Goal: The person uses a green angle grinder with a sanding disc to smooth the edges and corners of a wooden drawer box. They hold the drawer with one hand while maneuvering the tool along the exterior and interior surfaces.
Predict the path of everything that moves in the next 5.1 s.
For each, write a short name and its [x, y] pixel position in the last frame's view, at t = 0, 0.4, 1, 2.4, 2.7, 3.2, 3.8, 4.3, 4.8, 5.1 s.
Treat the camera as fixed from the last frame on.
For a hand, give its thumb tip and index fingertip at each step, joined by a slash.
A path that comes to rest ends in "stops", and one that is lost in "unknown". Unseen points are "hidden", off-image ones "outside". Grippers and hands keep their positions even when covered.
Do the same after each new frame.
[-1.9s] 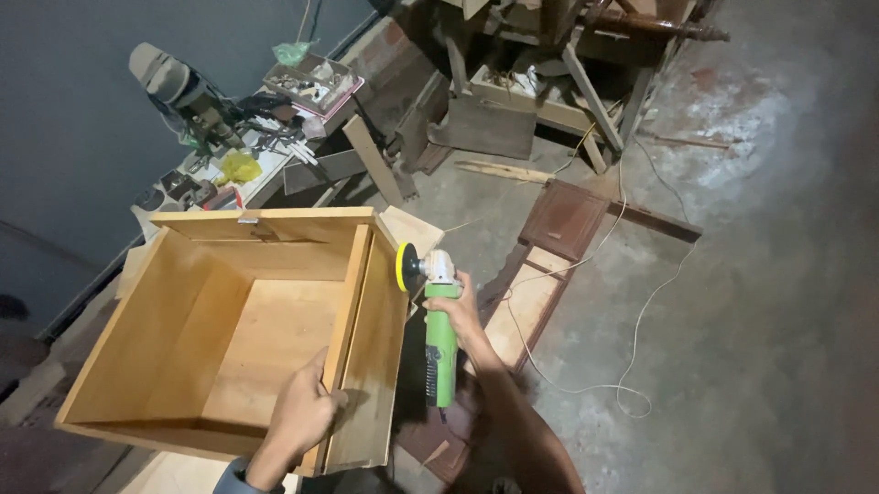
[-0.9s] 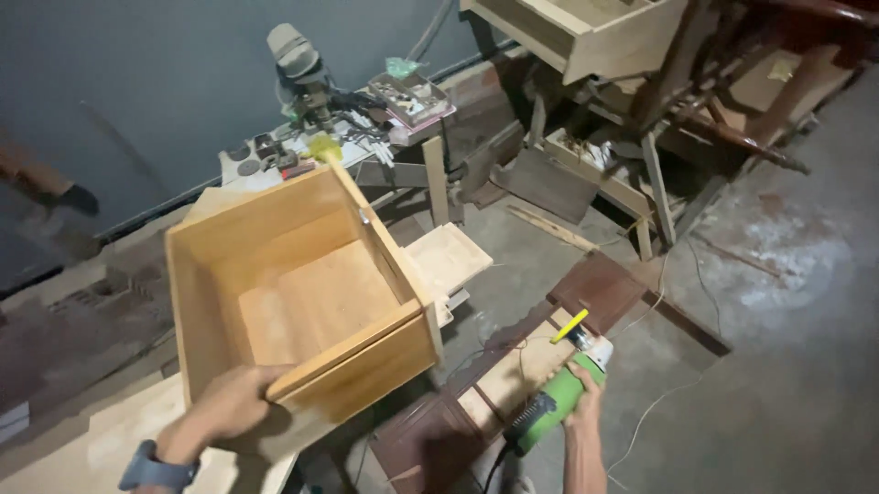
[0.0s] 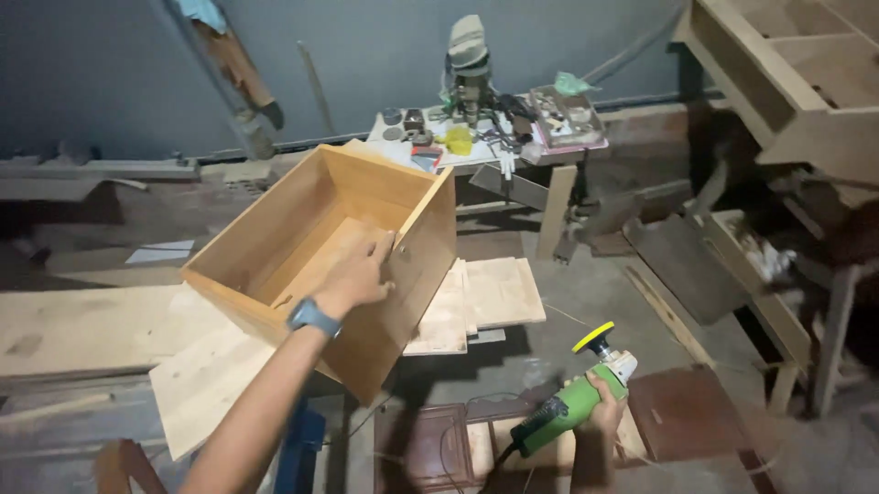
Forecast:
wooden drawer box: [330, 261] [343, 257] [321, 261] [361, 248] [365, 250] [363, 263] [355, 263] stops
green angle grinder with sanding disc: [574, 401] [591, 393] [561, 371] [598, 303] [607, 292] [561, 170] [494, 165] [489, 161] [512, 134] [500, 148]
left hand: [387, 286]/[393, 231] [391, 276]/[385, 241] [352, 335]/[343, 280] [387, 270]/[383, 230] [374, 302]/[330, 283] [351, 339]/[330, 341] [352, 329]/[338, 338] [347, 330]/[333, 326] [348, 330]/[337, 329] [356, 328]/[340, 336]
right hand: [588, 373]/[604, 362] [599, 366]/[614, 361] [565, 346]/[582, 338] [598, 278]/[603, 278] [603, 269]/[612, 264] [537, 172]/[543, 122] [484, 181]/[461, 142] [486, 175]/[457, 136] [503, 147]/[486, 111] [491, 162]/[476, 129]

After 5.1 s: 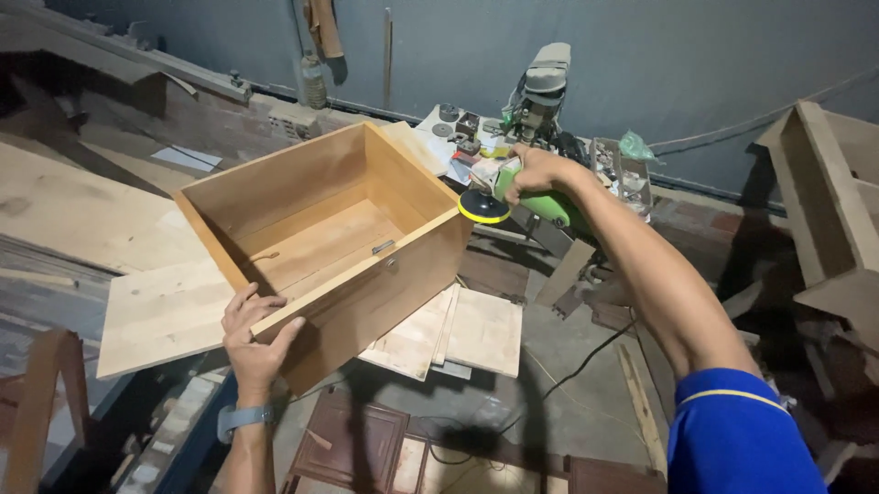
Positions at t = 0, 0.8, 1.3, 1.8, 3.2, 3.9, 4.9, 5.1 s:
wooden drawer box: [330, 247] [309, 252] [309, 251] [314, 248] [308, 245] [305, 253] [324, 248] [316, 252]
green angle grinder with sanding disc: [525, 189] [445, 240] [467, 223] [509, 201] [340, 301] [436, 255] [485, 223] [447, 240]
left hand: [305, 317]/[286, 320] [306, 324]/[285, 314] [302, 327]/[283, 321] [301, 325]/[284, 321] [291, 336]/[206, 290] [305, 335]/[190, 294] [301, 333]/[201, 288] [302, 333]/[202, 287]
right hand: [509, 201]/[508, 160] [423, 261]/[407, 200] [440, 242]/[429, 184] [489, 215]/[485, 165] [304, 329]/[274, 262] [404, 278]/[391, 211] [452, 237]/[447, 182] [420, 261]/[405, 201]

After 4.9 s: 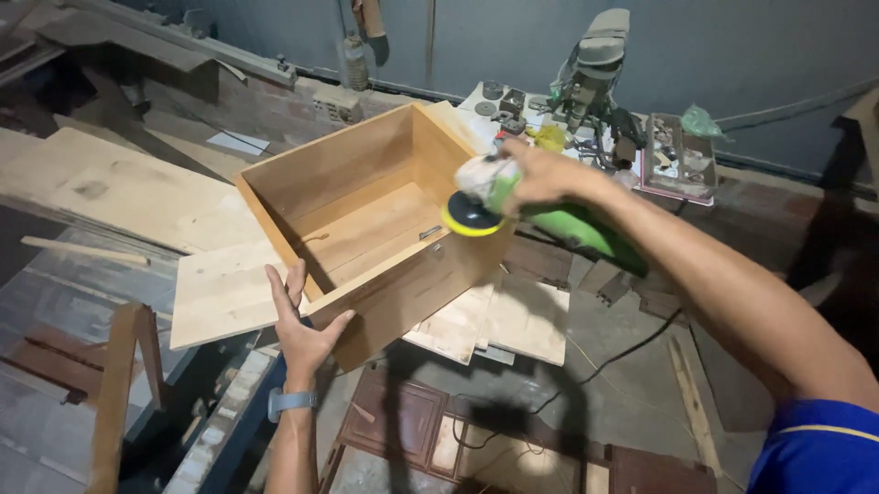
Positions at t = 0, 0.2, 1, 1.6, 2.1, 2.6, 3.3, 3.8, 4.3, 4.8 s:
wooden drawer box: [376, 228] [369, 232] [375, 223] [392, 221] [385, 226] [396, 243] [368, 242] [376, 252] [334, 258] [275, 268]
green angle grinder with sanding disc: [541, 203] [501, 221] [571, 189] [640, 185] [634, 321] [588, 400] [548, 432] [522, 424] [513, 404] [486, 405]
left hand: [355, 310]/[264, 264] [356, 311]/[265, 263] [348, 307]/[272, 263] [360, 301]/[318, 239] [450, 247]/[444, 224] [368, 307]/[376, 295] [329, 337]/[332, 324] [364, 322]/[352, 317] [319, 289]/[317, 307] [320, 281]/[317, 291]
right hand: [507, 218]/[501, 160] [474, 242]/[458, 180] [549, 199]/[540, 141] [607, 181]/[631, 134] [633, 301]/[615, 295] [589, 377]/[570, 374] [548, 402]/[531, 402] [508, 402]/[501, 404] [504, 379]/[490, 374] [470, 382]/[464, 366]

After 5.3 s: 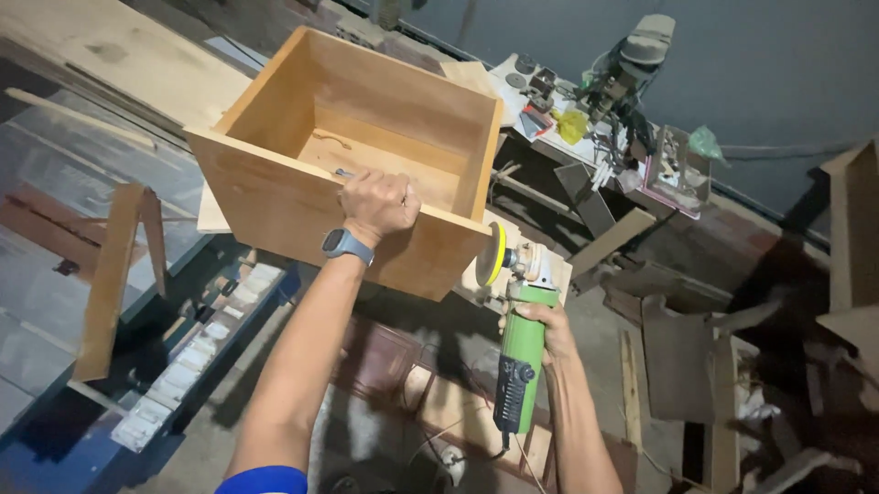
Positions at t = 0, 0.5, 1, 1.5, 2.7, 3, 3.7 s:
wooden drawer box: [354, 165] [354, 163] [358, 161] [382, 152] [393, 161] stops
green angle grinder with sanding disc: [523, 336] [501, 347] [477, 357] [502, 391] [467, 412] [433, 415] [255, 419]
left hand: [408, 185]/[400, 193] [410, 185]/[401, 193] [408, 183]/[400, 190] [437, 165]/[430, 178] [398, 438]/[418, 423] [367, 492]/[394, 482] [267, 488]/[265, 456]
right hand: [513, 309]/[512, 291] [491, 322]/[491, 307] [465, 341]/[467, 329] [512, 375]/[501, 367] [490, 394]/[477, 389] [454, 378]/[443, 375] [269, 403]/[269, 383]

